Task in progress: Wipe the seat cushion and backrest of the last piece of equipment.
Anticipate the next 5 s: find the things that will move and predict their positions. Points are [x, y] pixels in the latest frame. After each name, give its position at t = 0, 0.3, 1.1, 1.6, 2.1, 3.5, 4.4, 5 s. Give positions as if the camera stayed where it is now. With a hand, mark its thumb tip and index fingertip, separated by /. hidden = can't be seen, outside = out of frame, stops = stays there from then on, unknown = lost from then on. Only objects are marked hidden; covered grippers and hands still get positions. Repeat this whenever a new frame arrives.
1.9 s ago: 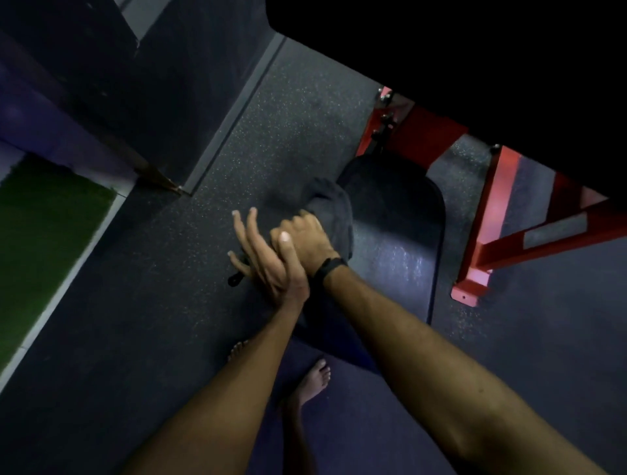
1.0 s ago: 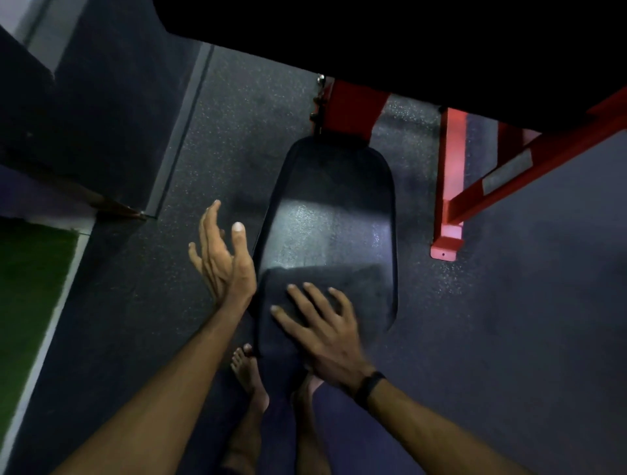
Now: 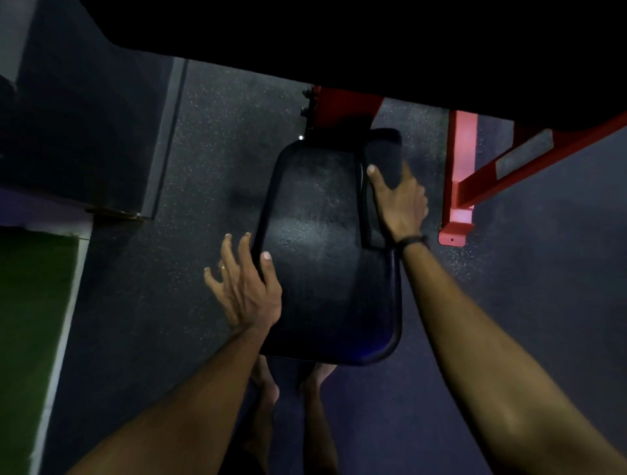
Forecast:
dark gray towel: [382, 184] [382, 300] [378, 243] [356, 297] [333, 248] [346, 267] [298, 171] [326, 334]
left hand: [263, 252]/[247, 240] [262, 251]/[246, 240] [263, 252]/[244, 244] [262, 251]/[243, 245] [257, 251]/[241, 244] [252, 251]/[234, 243] [248, 252]/[228, 237] [194, 253]/[190, 241]
right hand: [371, 167]/[397, 160] [375, 293]/[408, 266] [361, 229]/[390, 208] [331, 317]/[344, 276] [315, 263]/[327, 228] [337, 274]/[343, 243] [270, 182]/[281, 162] [312, 365]/[307, 321]

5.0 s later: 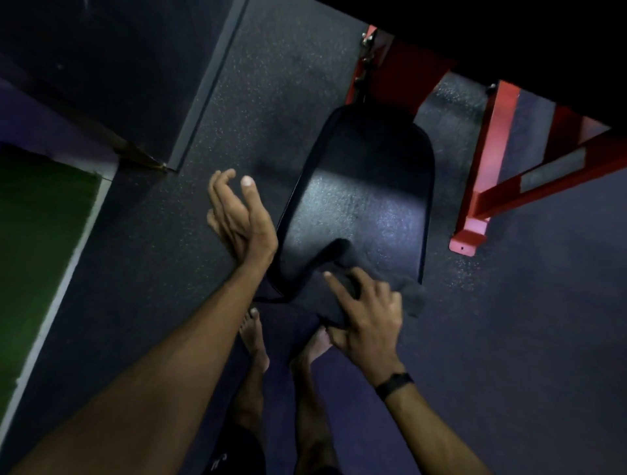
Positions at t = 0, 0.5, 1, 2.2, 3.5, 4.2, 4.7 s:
dark gray towel: [348, 289] [376, 282] [411, 223] [410, 153] [360, 238] [398, 208] [377, 286]
left hand: [245, 180]/[237, 173] [278, 194]/[263, 182] [291, 194]/[269, 187] [288, 193]/[269, 186] [277, 197]/[259, 187] [278, 207]/[260, 188] [279, 205]/[261, 188]
right hand: [329, 316]/[331, 273] [351, 297]/[357, 253] [401, 229]/[429, 188] [388, 139]/[413, 121] [357, 259]/[360, 215] [391, 212]/[406, 187] [370, 296]/[377, 262]

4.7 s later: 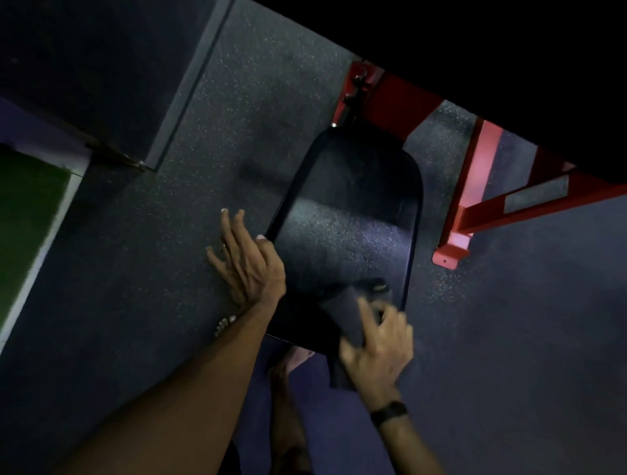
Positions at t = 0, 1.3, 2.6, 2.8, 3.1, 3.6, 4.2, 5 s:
dark gray towel: [358, 323] [321, 336] [357, 228] [372, 160] [308, 239] [304, 244] [391, 258] [293, 280]
left hand: [259, 236]/[241, 213] [196, 266]/[195, 234] [259, 238]/[247, 231] [260, 237]/[246, 230] [252, 244]/[241, 243] [250, 247]/[235, 246] [256, 237]/[244, 231] [240, 245]/[208, 226]
right hand: [350, 333]/[359, 297] [298, 347]/[280, 324] [342, 226]/[368, 203] [345, 141]/[374, 131] [295, 238]/[309, 211] [281, 243]/[298, 218] [379, 260]/[404, 243] [272, 290]/[280, 258]

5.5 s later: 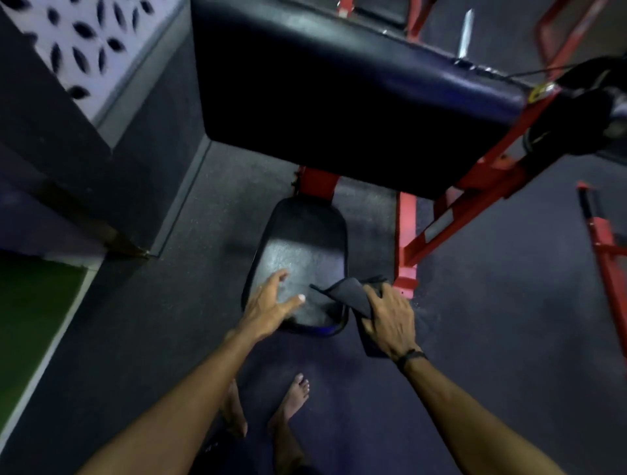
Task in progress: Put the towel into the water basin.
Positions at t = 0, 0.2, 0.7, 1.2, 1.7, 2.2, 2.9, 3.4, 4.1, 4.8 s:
dark gray towel: [364, 308] [391, 301] [506, 322] [620, 403] outside outside hidden hidden hidden hidden
left hand: [307, 296]/[289, 271] [374, 286]/[356, 260] [536, 297]/[584, 282] outside outside outside unknown
right hand: [363, 319]/[367, 293] [379, 307]/[384, 277] [489, 321]/[592, 282] outside outside unknown

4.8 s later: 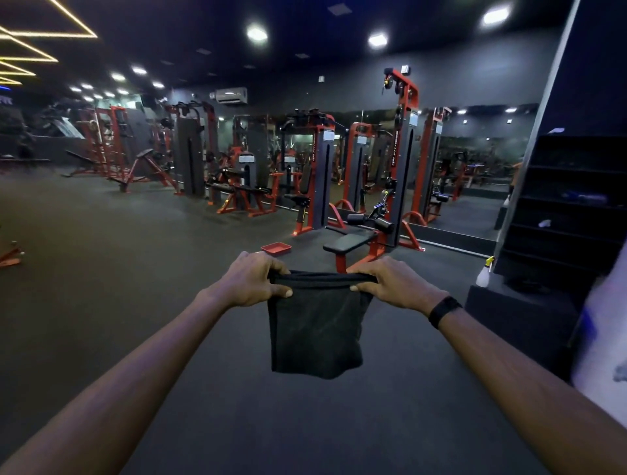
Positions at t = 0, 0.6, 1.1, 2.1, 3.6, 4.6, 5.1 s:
dark gray towel: [317, 323] [344, 255] [337, 222] [319, 196] [282, 198] [274, 207] [283, 206]
left hand: [291, 290]/[292, 283] [330, 234]/[327, 229] [326, 208]/[325, 203] [311, 188]/[309, 187] [275, 196]/[275, 195] [270, 205]/[269, 205] [279, 206]/[277, 207]
right hand: [352, 286]/[346, 279] [369, 236]/[364, 233] [356, 208]/[352, 206] [331, 187]/[328, 185] [290, 196]/[288, 195] [283, 204]/[280, 204] [289, 204]/[286, 205]

